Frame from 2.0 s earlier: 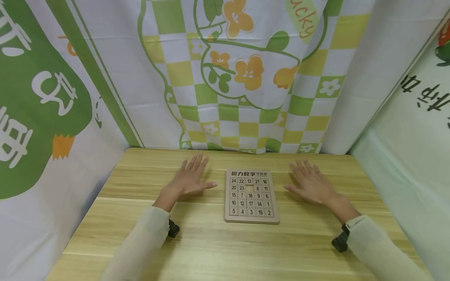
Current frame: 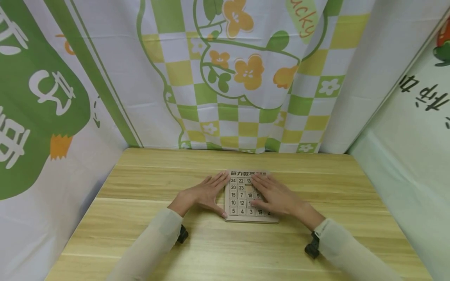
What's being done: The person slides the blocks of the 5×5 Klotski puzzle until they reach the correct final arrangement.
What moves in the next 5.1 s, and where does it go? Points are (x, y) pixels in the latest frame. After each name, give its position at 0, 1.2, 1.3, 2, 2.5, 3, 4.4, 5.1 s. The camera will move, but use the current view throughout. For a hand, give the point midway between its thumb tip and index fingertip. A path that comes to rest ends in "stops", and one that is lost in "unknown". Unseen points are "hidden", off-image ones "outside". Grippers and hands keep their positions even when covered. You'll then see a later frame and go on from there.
right hand: (254, 189) (251, 195) (251, 196) (250, 200) (250, 196) (245, 193) (252, 191) (249, 193)

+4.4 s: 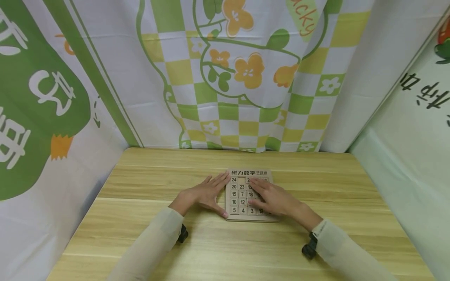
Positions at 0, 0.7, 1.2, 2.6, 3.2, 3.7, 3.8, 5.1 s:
right hand: (252, 190) (249, 192) (246, 195) (246, 189) (253, 195) (248, 204) (247, 204) (251, 195)

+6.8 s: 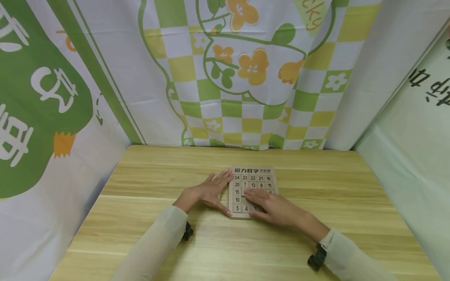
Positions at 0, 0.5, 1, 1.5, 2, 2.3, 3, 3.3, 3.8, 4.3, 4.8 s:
right hand: (250, 202) (256, 205) (262, 211) (256, 213) unknown

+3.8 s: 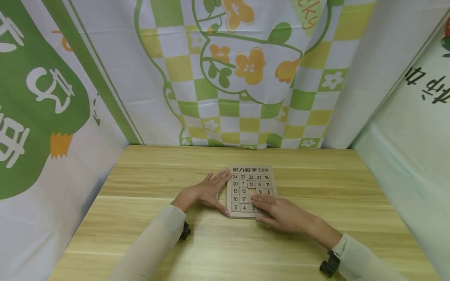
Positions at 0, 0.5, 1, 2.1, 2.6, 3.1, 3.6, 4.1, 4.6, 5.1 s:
right hand: (256, 207) (260, 195) (260, 190) (255, 199) (256, 200) (263, 193) (265, 191) (259, 191) (257, 191) (262, 192)

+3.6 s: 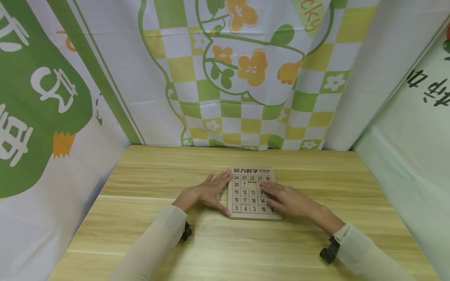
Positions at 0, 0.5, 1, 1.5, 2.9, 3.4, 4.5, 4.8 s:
right hand: (266, 192) (260, 192) (258, 192) (263, 193) (270, 219) (268, 211) (277, 212) (280, 216)

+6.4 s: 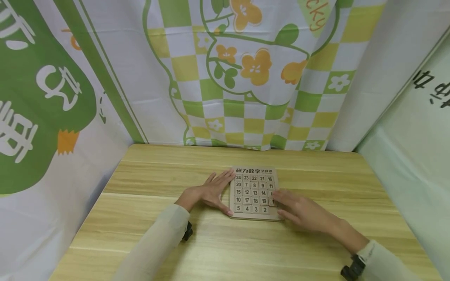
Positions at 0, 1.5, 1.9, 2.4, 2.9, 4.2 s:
right hand: (277, 202) (273, 190) (274, 195) (272, 193) (257, 190) (251, 187)

